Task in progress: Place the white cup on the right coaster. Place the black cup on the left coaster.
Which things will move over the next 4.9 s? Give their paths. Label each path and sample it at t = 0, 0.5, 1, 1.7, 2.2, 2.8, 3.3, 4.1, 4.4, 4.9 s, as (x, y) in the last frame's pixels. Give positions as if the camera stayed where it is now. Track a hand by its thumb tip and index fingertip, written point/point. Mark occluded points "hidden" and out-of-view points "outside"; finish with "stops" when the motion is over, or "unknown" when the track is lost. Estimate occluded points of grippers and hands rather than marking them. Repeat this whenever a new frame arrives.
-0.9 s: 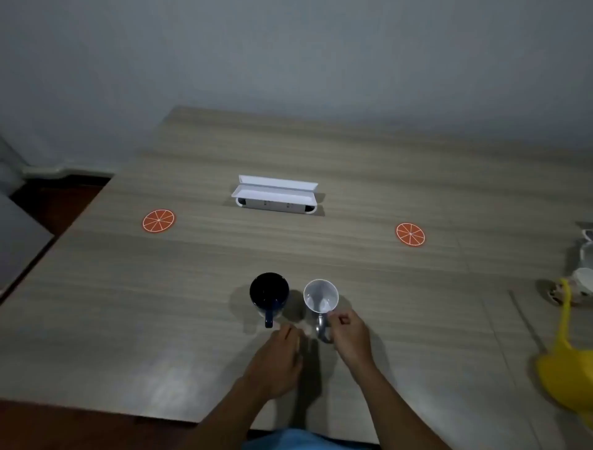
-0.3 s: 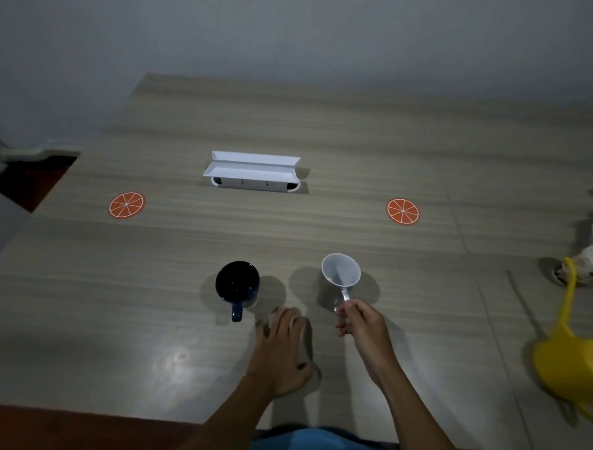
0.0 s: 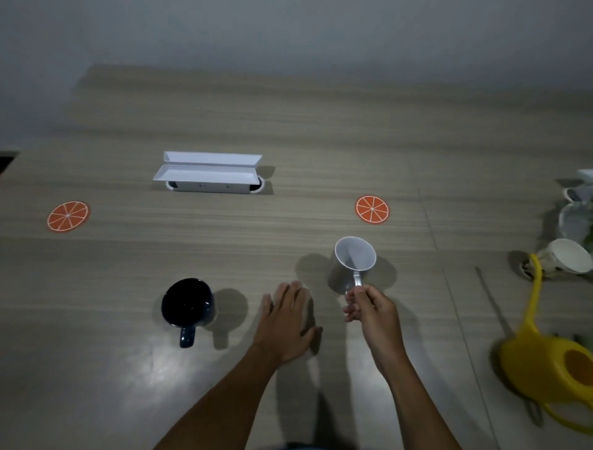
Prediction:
white cup: (353, 261) (375, 220) (383, 196) stops
black cup: (189, 305) (189, 305) (189, 305) (189, 305) (189, 305) (189, 305) (189, 305) (189, 305) (190, 305) (163, 303)
left hand: (319, 325)/(303, 285) (336, 264)/(315, 244) (336, 265)/(314, 245) (336, 267)/(315, 246) (335, 268)/(314, 248) (326, 279)/(312, 254) (251, 362)/(258, 332) (179, 345)/(187, 342) (178, 340)/(182, 347) (118, 321)/(129, 328)
right hand: (357, 291)/(346, 298) (379, 238)/(368, 239) (386, 211)/(379, 208) (386, 211)/(378, 209) (383, 215)/(375, 213) (366, 279)/(366, 270) (284, 344)/(301, 318) (211, 349)/(239, 310) (210, 347)/(238, 311) (178, 348)/(211, 316)

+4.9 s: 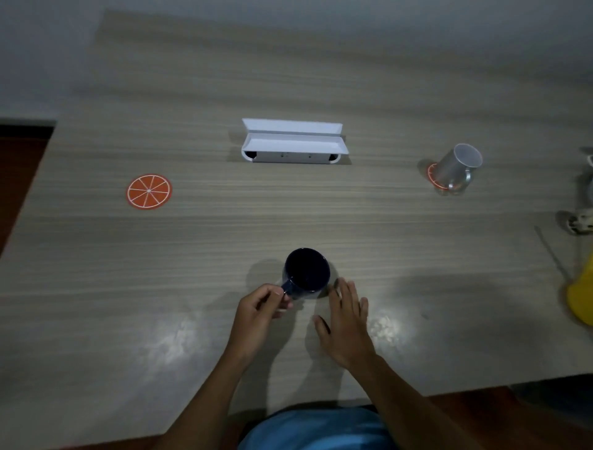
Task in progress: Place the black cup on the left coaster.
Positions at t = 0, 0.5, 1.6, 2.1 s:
black cup: (306, 273) (168, 223) (135, 170) (134, 171)
left hand: (277, 292)/(288, 298) (152, 252)/(165, 251) (127, 197)/(136, 197) (126, 195)/(138, 196)
right hand: (318, 313)/(332, 283) (212, 294)/(225, 256) stops

